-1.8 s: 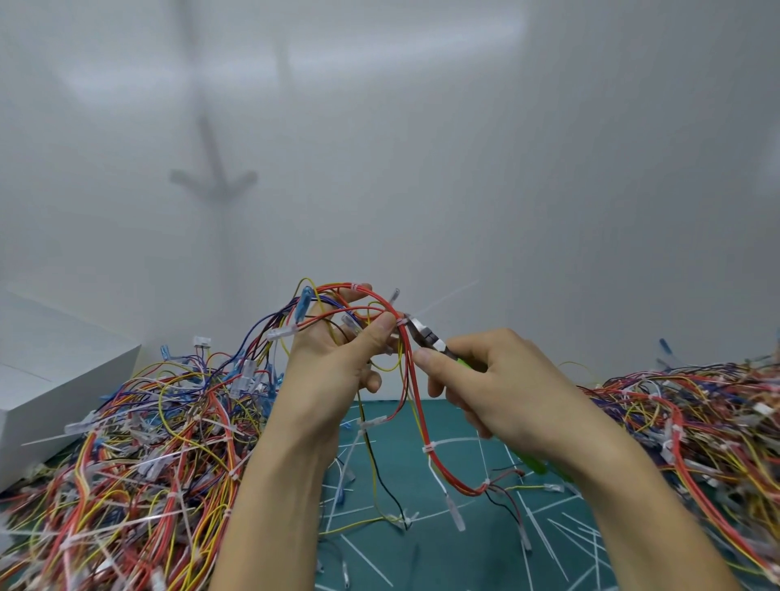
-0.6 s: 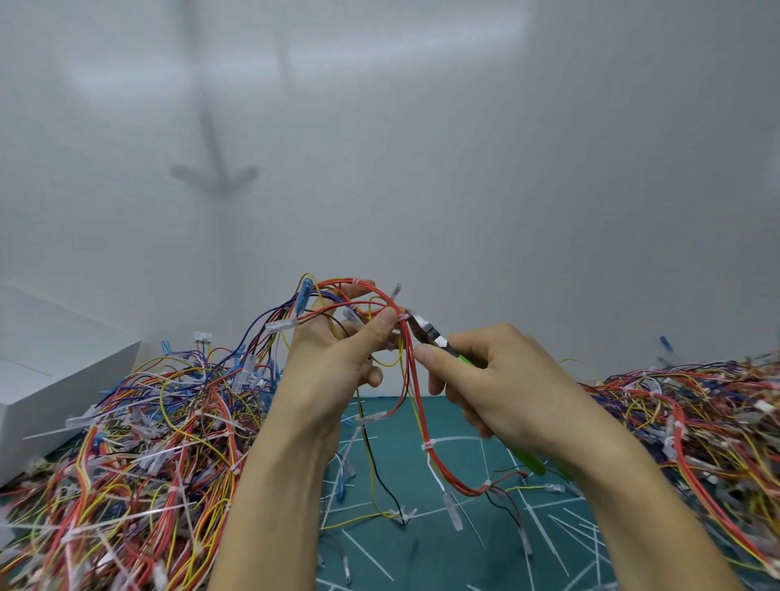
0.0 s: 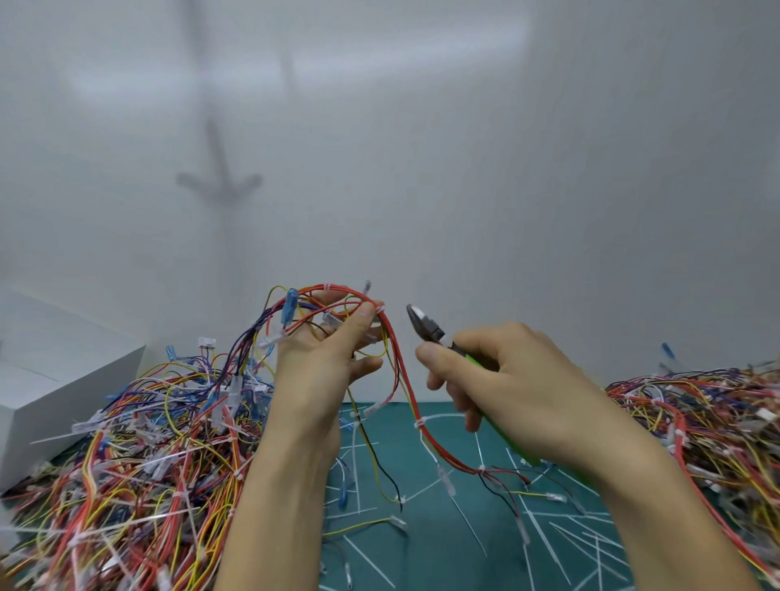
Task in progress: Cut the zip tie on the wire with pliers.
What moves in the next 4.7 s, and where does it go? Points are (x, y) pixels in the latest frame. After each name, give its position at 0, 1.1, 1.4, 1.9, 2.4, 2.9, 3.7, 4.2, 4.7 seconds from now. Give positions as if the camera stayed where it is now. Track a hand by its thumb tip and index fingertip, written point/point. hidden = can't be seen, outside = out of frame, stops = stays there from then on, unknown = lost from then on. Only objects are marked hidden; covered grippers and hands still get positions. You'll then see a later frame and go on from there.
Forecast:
green-handled cutting pliers: (469, 362) (436, 363) (481, 331) (482, 338) (489, 367) (471, 371) stops
multicolored wire harness: (377, 311) (370, 315) (391, 313) (397, 313) (377, 306) (382, 303) (387, 305) stops
left hand: (372, 296)/(381, 293) (357, 303)/(371, 299) (422, 317)/(399, 284) (425, 319)/(402, 283) (395, 297)/(390, 293) (405, 297)/(387, 284) (410, 303)/(391, 283) (412, 303)/(401, 292) (410, 307)/(402, 299)
right hand: (418, 337)/(433, 384) (376, 365)/(405, 379) (418, 314)/(430, 353) (424, 310)/(429, 345) (434, 325)/(445, 384) (417, 325)/(431, 399) (418, 319)/(435, 394) (420, 319)/(434, 389) (413, 320)/(438, 400)

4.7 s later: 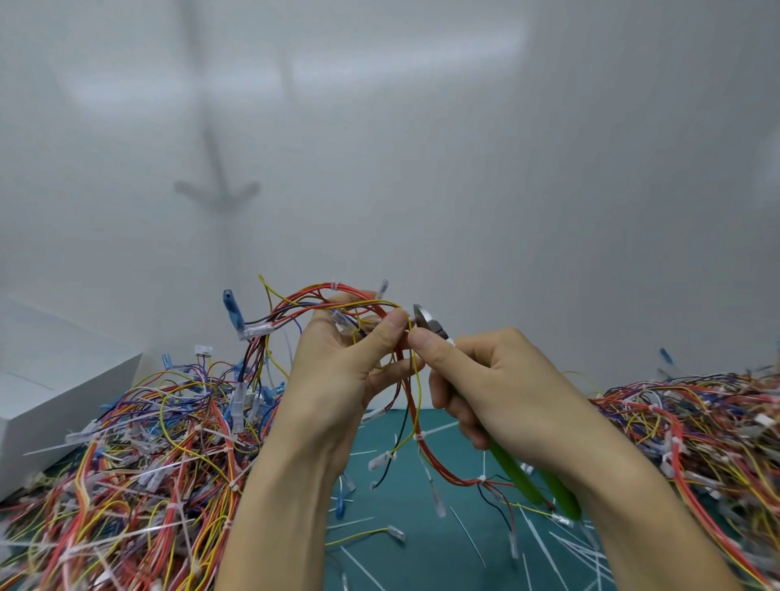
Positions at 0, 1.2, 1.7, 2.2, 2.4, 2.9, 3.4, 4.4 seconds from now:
green-handled cutting pliers: (467, 373) (459, 376) (463, 379) (459, 380) (462, 379) (466, 377) (477, 368) (498, 363)
multicolored wire harness: (384, 313) (378, 311) (381, 314) (380, 314) (384, 315) (387, 311) (394, 307) (402, 302)
left hand: (406, 315)/(397, 307) (398, 308)/(386, 296) (402, 309)/(392, 308) (402, 313)/(393, 311) (405, 312)/(398, 312) (407, 307)/(394, 307) (414, 303)/(412, 306) (426, 302)/(418, 304)
right hand: (408, 328)/(434, 408) (404, 331)/(433, 413) (405, 332)/(432, 416) (405, 332)/(435, 416) (408, 332)/(438, 414) (410, 330)/(441, 413) (419, 322)/(457, 408) (433, 326)/(467, 407)

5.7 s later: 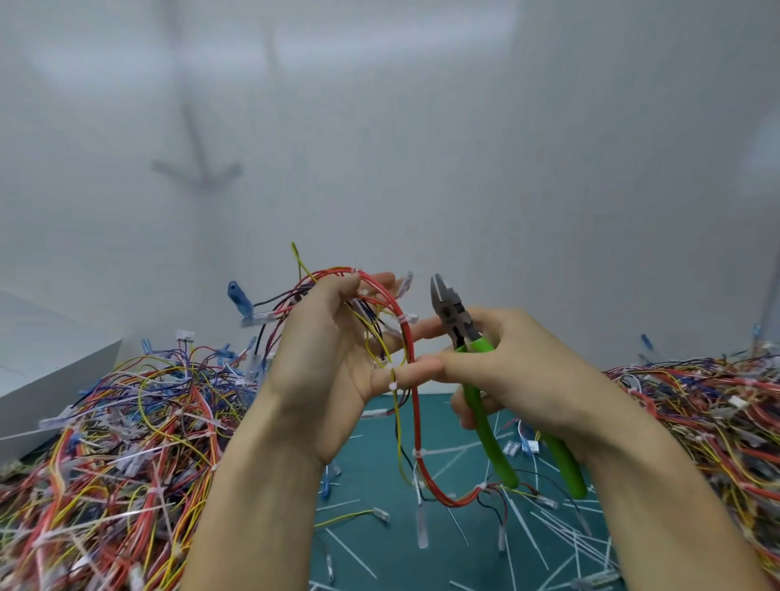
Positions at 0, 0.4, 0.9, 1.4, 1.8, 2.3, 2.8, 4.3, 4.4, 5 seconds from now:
green-handled cutting pliers: (478, 353) (494, 330) (519, 312) (531, 308) (563, 306) (524, 301) (468, 279) (465, 350) (465, 351) (466, 361)
multicolored wire harness: (403, 320) (415, 328) (464, 325) (476, 326) (418, 350) (411, 338) (370, 336) (403, 325) stops
left hand: (360, 273)/(408, 278) (367, 273)/(404, 316) (442, 328)/(410, 414) (487, 400)/(485, 403) (424, 340)/(431, 353) (419, 329)/(423, 337) (381, 317)/(390, 319) (405, 318)/(410, 315) (405, 321)/(411, 317) (411, 322)/(416, 320)
right hand: (395, 380)/(397, 343) (419, 322)/(436, 322) (448, 296)/(456, 295) (465, 281)/(472, 286) (548, 253)/(522, 279) (490, 255)/(463, 284) (426, 262)/(402, 287) (434, 337)/(458, 374) (433, 337)/(454, 376) (434, 332)/(437, 379)

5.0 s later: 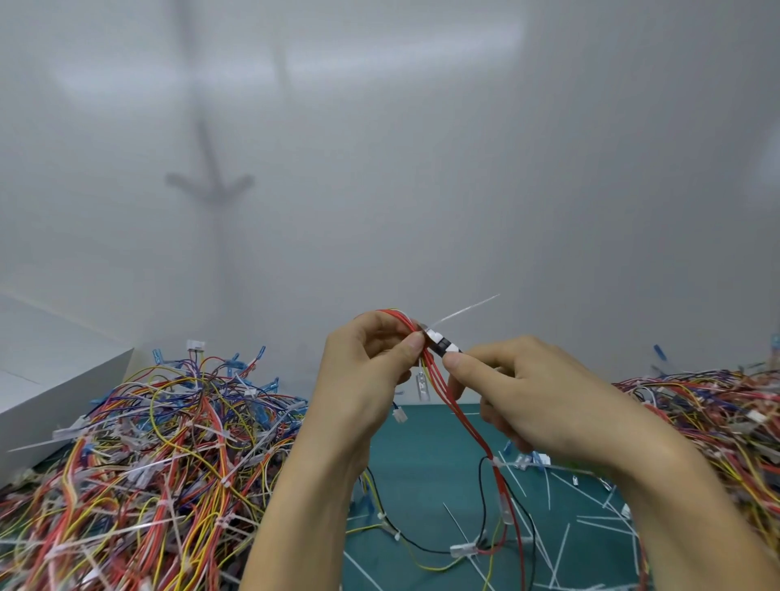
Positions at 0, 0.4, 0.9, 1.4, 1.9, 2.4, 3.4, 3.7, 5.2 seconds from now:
green-handled cutting pliers: (478, 375) (480, 392) (480, 393) (479, 394) (479, 395) (476, 363) (501, 321) (521, 317) (465, 372)
multicolored wire harness: (417, 336) (416, 336) (416, 335) (415, 335) (413, 334) (417, 333) (445, 354) (467, 357) (386, 331)
left hand: (421, 335)/(426, 333) (422, 337)/(426, 334) (419, 337)/(426, 333) (417, 340)/(424, 334) (415, 337)/(422, 332) (425, 336)/(427, 329) (439, 331)/(443, 352) (478, 430)/(485, 416) (388, 317)/(403, 321)
right hand: (445, 346)/(447, 393) (443, 345)/(451, 400) (441, 345)/(447, 399) (442, 349)/(450, 405) (442, 348)/(452, 410) (449, 312)/(443, 372) (442, 341)/(465, 332) (463, 328)/(485, 323) (417, 354)/(445, 388)

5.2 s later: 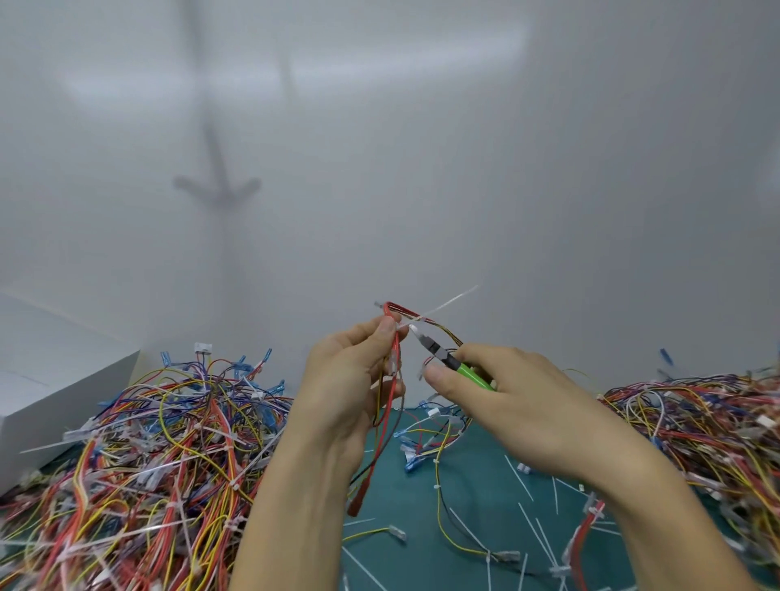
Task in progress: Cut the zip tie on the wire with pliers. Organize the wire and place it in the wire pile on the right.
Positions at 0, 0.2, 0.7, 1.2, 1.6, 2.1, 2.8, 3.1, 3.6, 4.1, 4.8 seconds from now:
green-handled cutting pliers: (475, 377) (479, 378) (480, 374) (476, 373) (477, 374) (477, 375) (475, 395) (465, 392) (513, 338) (498, 331) (496, 331)
multicolored wire harness: (395, 335) (398, 336) (412, 338) (414, 337) (414, 338) (415, 338) (413, 339) (409, 339) (457, 378) (451, 379) (363, 389)
left hand: (397, 320)/(412, 325) (401, 319)/(415, 321) (415, 317)/(421, 317) (415, 317)/(414, 314) (414, 319)/(415, 313) (414, 321)/(415, 314) (411, 319)/(413, 312) (407, 319)/(407, 311) (457, 401)/(457, 390) (382, 351)/(410, 380) (408, 358)/(392, 336)
right hand: (427, 358)/(454, 392) (431, 363)/(453, 390) (432, 351)/(454, 397) (423, 347)/(453, 400) (425, 349)/(459, 408) (428, 354)/(456, 405) (428, 357)/(445, 417) (418, 346)/(430, 409) (473, 302)/(461, 336) (443, 364)/(449, 351) (464, 315)/(453, 332)

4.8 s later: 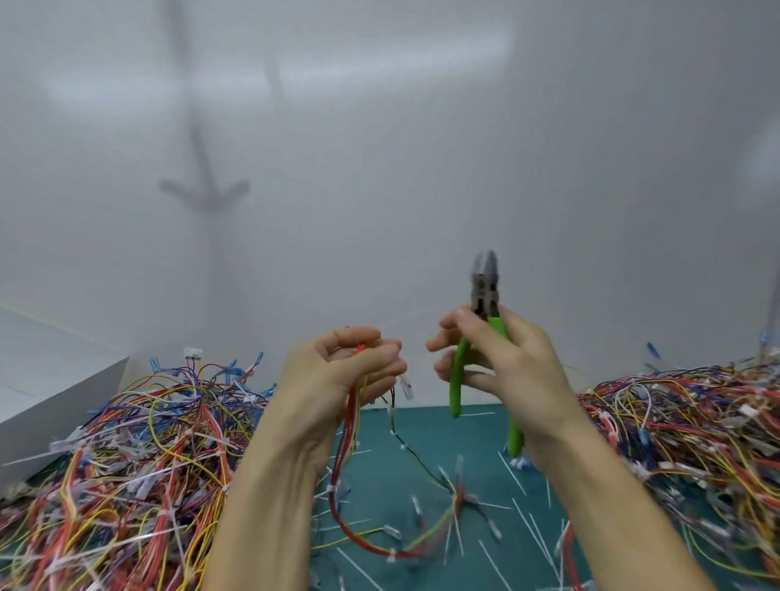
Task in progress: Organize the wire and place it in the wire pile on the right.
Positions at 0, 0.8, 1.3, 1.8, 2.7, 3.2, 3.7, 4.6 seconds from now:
green-handled cutting pliers: (485, 329) (483, 460) (509, 464) (522, 469) stops
multicolored wire harness: (355, 390) (359, 346) (377, 342) (420, 361) (507, 329) (501, 330) (530, 329) (538, 330)
left hand: (399, 358)/(383, 336) (359, 318)/(364, 291) (386, 331)/(383, 296) (421, 386)/(433, 359) (422, 306)/(426, 299) (417, 302)/(431, 291) (492, 395)/(478, 364) (440, 403)/(439, 410)
right hand: (454, 314)/(443, 331) (454, 446)/(467, 442) (476, 443)/(492, 450) (485, 278)/(441, 312) (503, 275)/(464, 280) (491, 279)/(476, 274) (523, 260)/(511, 265) (538, 259)/(525, 257)

